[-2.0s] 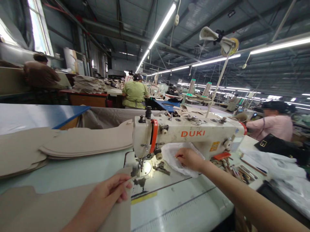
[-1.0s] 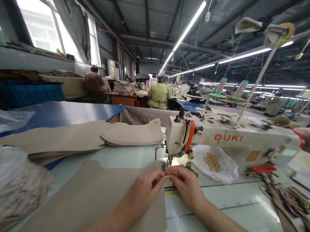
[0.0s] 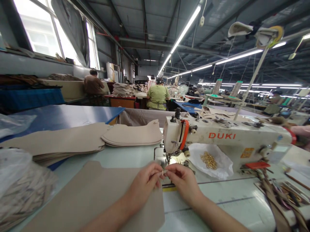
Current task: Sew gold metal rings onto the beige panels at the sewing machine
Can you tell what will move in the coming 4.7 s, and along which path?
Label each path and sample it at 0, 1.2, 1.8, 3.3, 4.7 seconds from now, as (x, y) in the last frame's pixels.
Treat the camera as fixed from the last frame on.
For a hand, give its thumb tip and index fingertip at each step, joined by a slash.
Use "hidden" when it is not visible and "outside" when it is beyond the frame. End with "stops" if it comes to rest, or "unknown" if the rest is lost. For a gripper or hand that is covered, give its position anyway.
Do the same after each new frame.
beige panel: (99, 197) (99, 197) (99, 197) (99, 197) (100, 207)
left hand: (161, 173)/(162, 174) (164, 176)/(160, 176) (161, 176)/(156, 176) (160, 176)/(157, 174) (157, 176)/(159, 183)
right hand: (166, 173)/(164, 172) (163, 175)/(165, 175) (164, 175)/(165, 180) (168, 178)/(165, 181) unknown

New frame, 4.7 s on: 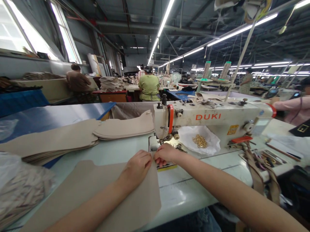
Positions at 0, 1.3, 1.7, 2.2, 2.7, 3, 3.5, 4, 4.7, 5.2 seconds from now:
beige panel: (99, 192) (103, 184) (104, 183) (103, 184) (103, 184) (104, 183) (106, 182) (103, 185) (112, 179) (124, 166)
left hand: (151, 160)/(153, 166) (150, 160)/(153, 165) (151, 160)/(153, 164) (151, 160)/(153, 164) (151, 159)/(153, 165) (152, 158)/(154, 163) (152, 158)/(154, 163) (152, 159)/(155, 163) (158, 155)/(160, 159) (161, 149)/(163, 151)

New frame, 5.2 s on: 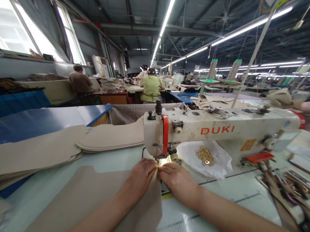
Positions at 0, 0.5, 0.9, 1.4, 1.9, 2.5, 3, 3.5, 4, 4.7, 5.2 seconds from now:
beige panel: (102, 198) (104, 193) (105, 191) (100, 206) (100, 205) (100, 201) (101, 201) outside outside (113, 135) (114, 135)
left hand: (156, 168)/(159, 171) (156, 165)/(159, 168) (156, 165)/(159, 168) (155, 169)/(159, 168) (153, 176)/(161, 172) (151, 173)/(159, 168) (154, 170)/(161, 170) (141, 190)/(150, 179) (41, 221)/(66, 213) (130, 145)/(130, 140) (129, 144)/(128, 139)
right hand: (160, 182)/(160, 181) (160, 179)/(160, 178) (160, 179)/(160, 178) (159, 188)/(158, 187) (159, 190)/(160, 190) (159, 185)/(159, 185) (159, 184)/(158, 183) (148, 205)/(147, 205) (150, 204)/(142, 196) (153, 193)/(145, 196) (156, 193)/(146, 197)

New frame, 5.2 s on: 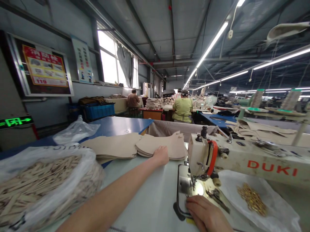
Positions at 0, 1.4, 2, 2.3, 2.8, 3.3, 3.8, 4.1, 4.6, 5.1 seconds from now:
beige panel: (110, 145) hidden outside (129, 227) (134, 231) (137, 228) (130, 199) stops
small beige fabric tab: hidden hidden hidden hidden hidden outside (169, 219) (192, 212) (183, 180) (182, 181)
right hand: (194, 211)/(184, 210) (192, 213)/(186, 214) (184, 225)/(175, 210) outside/(178, 222) outside/(157, 216) outside/(158, 217) (177, 219)/(169, 214) (196, 215)/(193, 213) (243, 187)/(240, 188) (242, 184)/(240, 189)

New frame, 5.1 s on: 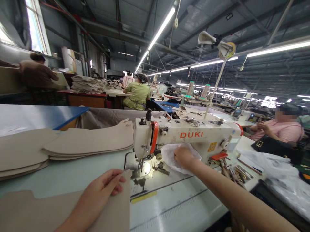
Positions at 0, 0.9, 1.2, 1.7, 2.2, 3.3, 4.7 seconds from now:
gold metal ring: hidden (151, 184) (137, 185) (136, 186) (137, 187) (132, 189) (131, 187)
small beige fabric tab: (126, 174) (134, 186) (132, 186) (132, 188) (132, 189) (129, 190) (130, 189)
left hand: (124, 175)/(124, 176) (132, 187)/(133, 191) (131, 187)/(132, 192) (132, 190)/(132, 193) (133, 190)/(130, 192) (133, 189)/(129, 190) (126, 192)/(127, 191)
right hand: (178, 154)/(176, 158) (157, 184)/(151, 188) (144, 188)/(136, 179) (140, 192)/(136, 181) (133, 195)/(141, 186) (130, 192)/(134, 189) (133, 195)/(132, 195)

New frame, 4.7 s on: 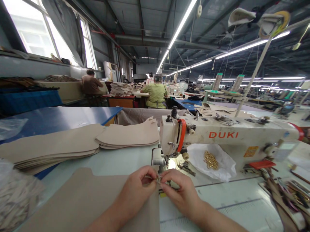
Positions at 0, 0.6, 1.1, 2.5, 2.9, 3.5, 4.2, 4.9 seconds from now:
beige panel: (92, 202) (92, 202) (92, 202) (94, 216) (93, 218) (95, 217) (97, 210) (96, 211)
gold metal ring: (159, 180) (161, 178) (160, 178) hidden (161, 173) hidden hidden hidden
small beige fabric tab: (158, 180) (159, 179) (159, 179) (158, 175) (159, 173) (159, 175) hidden hidden
left hand: (155, 183)/(156, 182) (161, 181)/(157, 178) (158, 179)/(155, 179) (156, 179)/(157, 186) (155, 177)/(158, 184) (154, 178)/(157, 184) (154, 177)/(156, 184) (158, 175)/(158, 181)
right hand: (162, 187)/(160, 187) (164, 180)/(166, 184) (162, 179)/(162, 181) unknown

